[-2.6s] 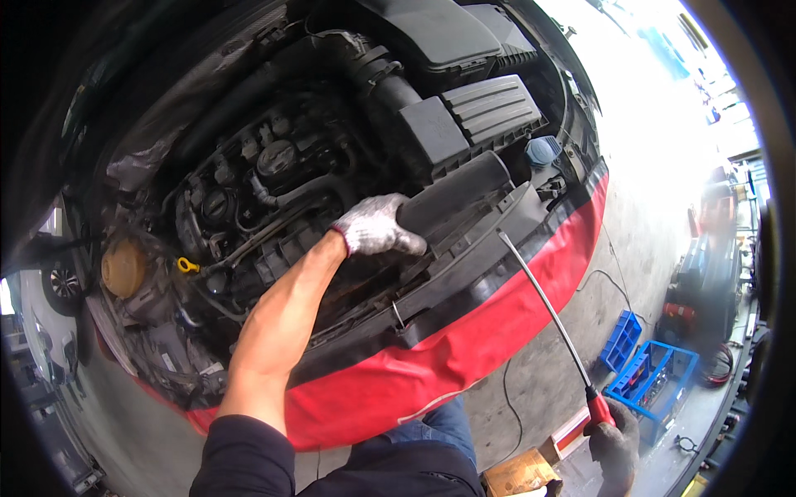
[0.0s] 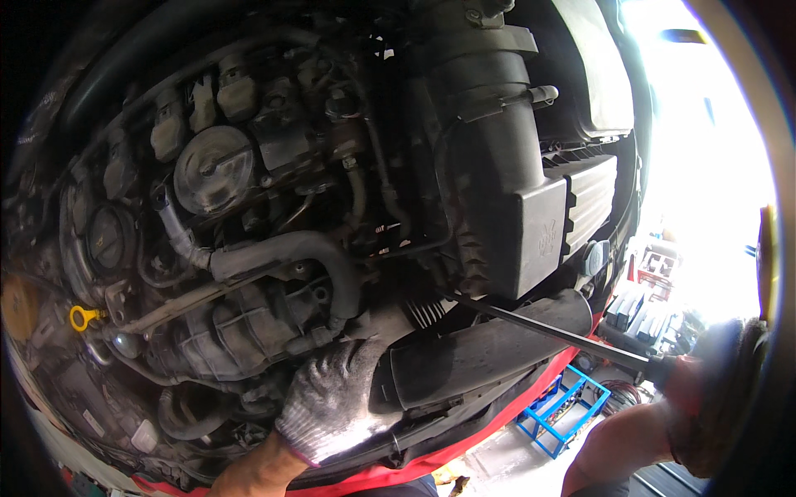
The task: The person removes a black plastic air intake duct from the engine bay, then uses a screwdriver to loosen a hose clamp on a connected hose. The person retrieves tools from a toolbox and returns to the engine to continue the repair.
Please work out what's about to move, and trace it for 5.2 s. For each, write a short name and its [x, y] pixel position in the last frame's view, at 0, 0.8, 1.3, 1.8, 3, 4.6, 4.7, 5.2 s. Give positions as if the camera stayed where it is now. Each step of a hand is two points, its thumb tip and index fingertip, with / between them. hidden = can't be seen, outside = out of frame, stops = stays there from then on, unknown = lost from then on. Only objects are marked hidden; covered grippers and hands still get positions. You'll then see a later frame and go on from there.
black plastic air intake duct: [466, 358] [463, 356] [453, 359] [420, 399] [480, 489] hidden hidden hidden
long red-handled screwdriver: [591, 347] [594, 328] [565, 295] [643, 302] hidden outside outside outside
left hand: [396, 418]/[382, 339] [389, 412]/[372, 341] [382, 430]/[356, 356] outside/[235, 430] [483, 494]/[472, 487] outside outside outside

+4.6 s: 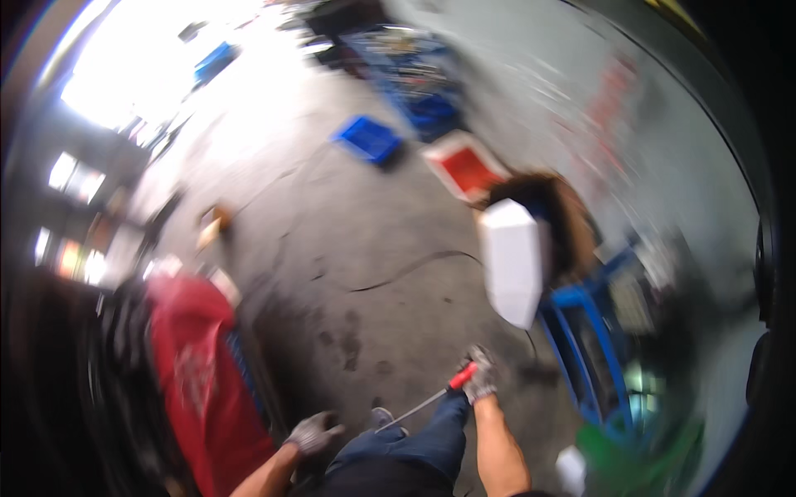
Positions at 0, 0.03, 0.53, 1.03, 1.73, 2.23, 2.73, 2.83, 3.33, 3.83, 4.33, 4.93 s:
long red-handled screwdriver: [433, 399] [416, 403] [262, 436] [190, 379] [170, 383] [177, 360] [148, 374] [150, 375] [149, 378] [150, 376] [149, 376] [143, 378]
left hand: [344, 435]/[332, 422] [339, 433]/[327, 418] [265, 473]/[275, 468] [201, 425]/[210, 426] [162, 402]/[167, 402] [134, 381]/[136, 385] [133, 380]/[137, 385] [133, 379]/[137, 384] [133, 377]/[137, 384] [132, 381]/[138, 387] stops
right hand: [482, 354]/[480, 355] [459, 352]/[457, 352] [246, 367]/[243, 368] [173, 316]/[175, 319] [174, 357]/[177, 349] [176, 371]/[178, 369] [152, 376]/[156, 369] [154, 377]/[157, 370] [153, 378]/[155, 371] [154, 377]/[158, 372] [153, 377]/[158, 372] [147, 379]/[151, 373]

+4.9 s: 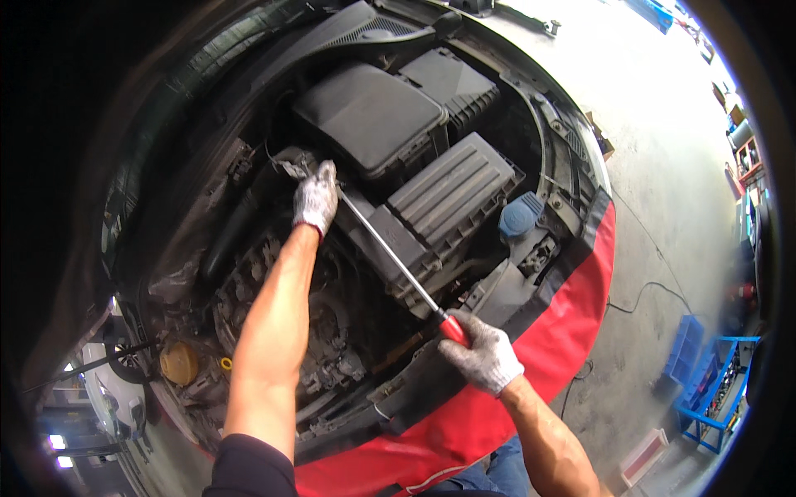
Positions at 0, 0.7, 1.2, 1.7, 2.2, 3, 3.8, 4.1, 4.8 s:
long red-handled screwdriver: [408, 273] [405, 271] [414, 260] [408, 259] [398, 239] [593, 320] [606, 372] [584, 385] [555, 394]
left hand: [325, 171]/[324, 170] [355, 187]/[337, 192] [333, 163]/[340, 195] [346, 171]/[340, 203] [337, 168]/[326, 186] [282, 218]/[275, 232] [291, 226]/[283, 232] [314, 228]/[293, 224] [398, 271]/[398, 271]
right hand: [442, 347]/[449, 318] [436, 335]/[447, 305] [454, 322]/[460, 292] [447, 320]/[455, 291] [443, 293]/[448, 272] [585, 423]/[596, 395] [580, 465]/[587, 445] [562, 474]/[570, 466] [539, 478]/[548, 459]

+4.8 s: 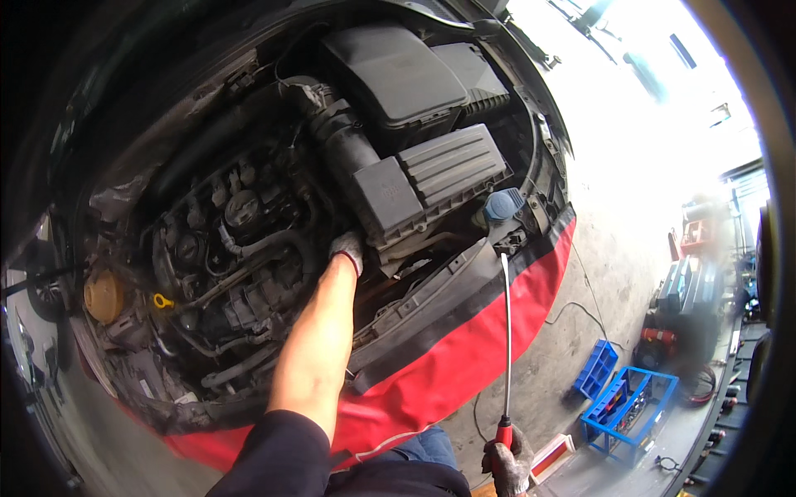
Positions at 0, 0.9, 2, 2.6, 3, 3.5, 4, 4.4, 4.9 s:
long red-handled screwdriver: [509, 367] [513, 343] [486, 340] [430, 220] [447, 126] [440, 105] [443, 104] [446, 104] [440, 118]
left hand: [354, 232]/[351, 233] [323, 173]/[311, 165] [310, 84]/[300, 107] [310, 99]/[293, 115] [287, 98]/[281, 126] [296, 113]/[291, 126] [289, 113]/[284, 125] [284, 96]/[284, 118] [285, 100]/[285, 117]
right hand: [497, 443]/[501, 427] [501, 423]/[503, 413] [481, 430]/[490, 409] [481, 315]/[484, 283] [511, 163]/[496, 144] [510, 125]/[490, 108] [504, 124]/[487, 106] [504, 121]/[487, 114] [504, 139]/[487, 129]

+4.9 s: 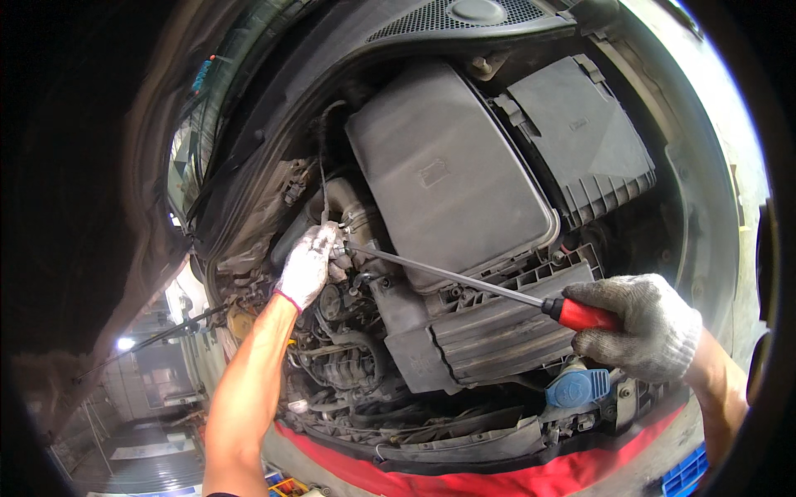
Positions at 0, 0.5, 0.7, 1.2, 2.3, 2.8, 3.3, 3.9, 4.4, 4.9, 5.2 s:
long red-handled screwdriver: [491, 288] [498, 273] [506, 267] [499, 276] [494, 262] [495, 252] [491, 233] [505, 240] [500, 233] [507, 307] [586, 274]
black sensor connector with cable: [337, 244] [337, 243] [340, 247] [335, 248] [335, 245] [333, 245] [336, 246] [340, 242] [334, 249] [257, 236] [283, 203]
left hand: [329, 225]/[343, 235] [339, 233]/[348, 237] [337, 234]/[349, 240] [336, 266]/[339, 239] [338, 263]/[336, 241] [339, 263]/[337, 239] [337, 265]/[332, 244] [339, 231]/[336, 249] [336, 240]/[341, 245] [256, 227]/[262, 238] [296, 192]/[298, 198]
right hand: [584, 348]/[581, 297] [597, 327]/[588, 269] [609, 320]/[599, 263] [596, 324]/[586, 272] [595, 296]/[591, 264] [599, 273]/[602, 242] [606, 264]/[590, 207] [619, 282]/[602, 228] [604, 259]/[587, 214] [607, 329]/[598, 283] [653, 398]/[648, 367]

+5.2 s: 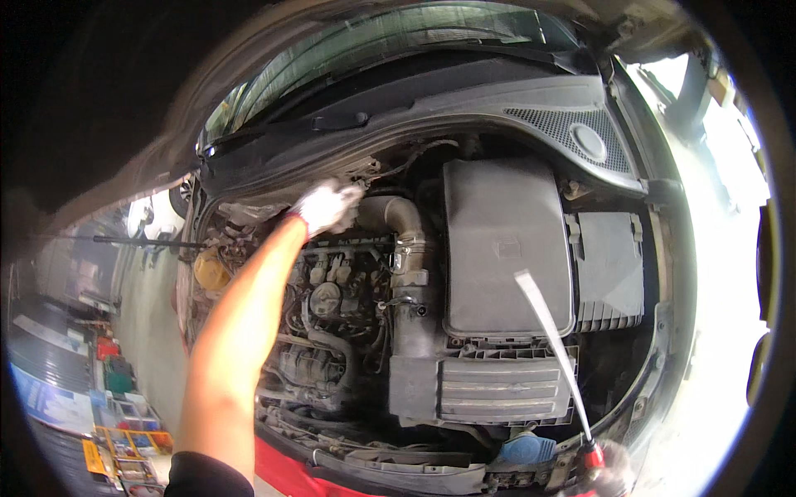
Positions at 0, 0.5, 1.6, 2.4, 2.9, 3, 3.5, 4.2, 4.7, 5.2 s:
long red-handled screwdriver: [566, 367] [653, 374] [641, 389] [648, 397] [655, 445] [651, 449] [647, 445] [659, 467] outside outside
black sensor connector with cable: [348, 190] [486, 169] [483, 170] [483, 170] [483, 170] [483, 170] [483, 170] [483, 170] hidden hidden
left hand: [368, 188]/[360, 192] [511, 180]/[489, 167] [392, 292]/[382, 276] [388, 330]/[400, 303] [568, 367]/[571, 352] [582, 361]/[584, 346] [575, 362]/[568, 356] [337, 489]/[339, 482] [383, 462]/[379, 461] outside
right hand: [590, 469]/[587, 449] [611, 451]/[603, 464] [594, 460]/[601, 445] [581, 468]/[592, 456] [599, 475]/[593, 462] [596, 478]/[592, 462] [586, 476]/[591, 458] [605, 488]/[610, 476] outside outside

